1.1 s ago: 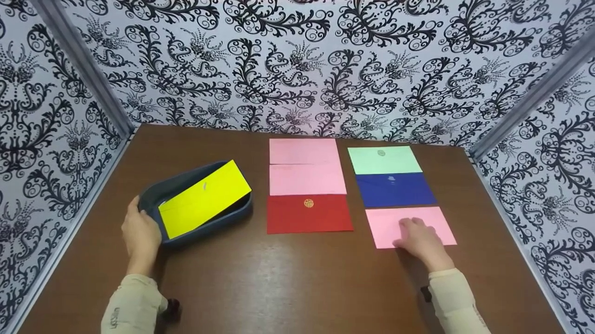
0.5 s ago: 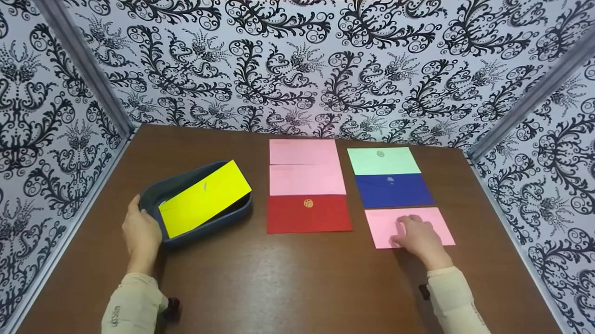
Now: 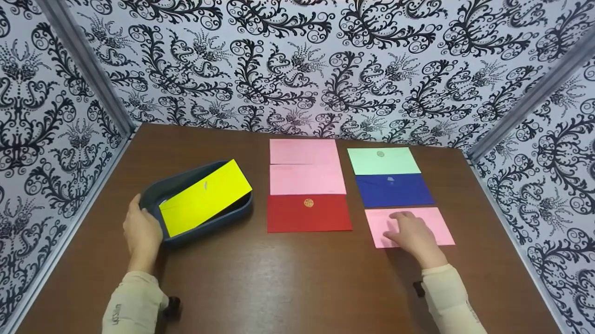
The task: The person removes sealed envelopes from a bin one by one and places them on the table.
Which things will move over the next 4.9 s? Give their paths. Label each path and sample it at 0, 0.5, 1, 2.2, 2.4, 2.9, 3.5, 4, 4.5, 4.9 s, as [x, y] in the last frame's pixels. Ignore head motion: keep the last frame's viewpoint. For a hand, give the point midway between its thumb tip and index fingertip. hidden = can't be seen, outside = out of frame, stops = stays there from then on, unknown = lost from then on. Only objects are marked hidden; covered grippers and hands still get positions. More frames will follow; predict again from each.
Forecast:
right hand: [390, 228] [380, 226] [370, 224] [333, 220] [327, 220] [299, 212] [274, 202] [254, 197] [250, 197] [249, 196]

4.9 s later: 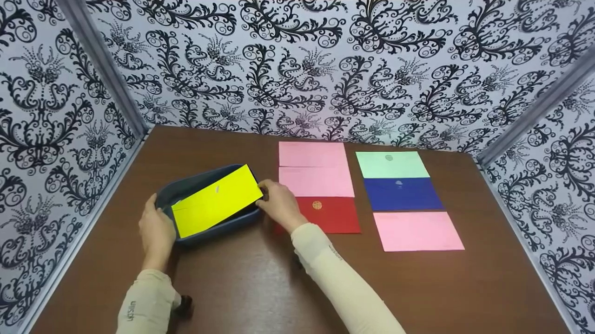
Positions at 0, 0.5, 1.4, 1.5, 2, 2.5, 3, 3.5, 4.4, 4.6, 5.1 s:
yellow envelope: [218, 201] [217, 201] [215, 197] [215, 197] [213, 196] [210, 193] [220, 169] [231, 148] [245, 150] [243, 150] [241, 160]
right hand: [259, 197] [258, 192] [258, 188] [257, 188] [251, 185] [253, 185] [267, 171] [275, 160] [279, 162] [279, 165] [277, 169]

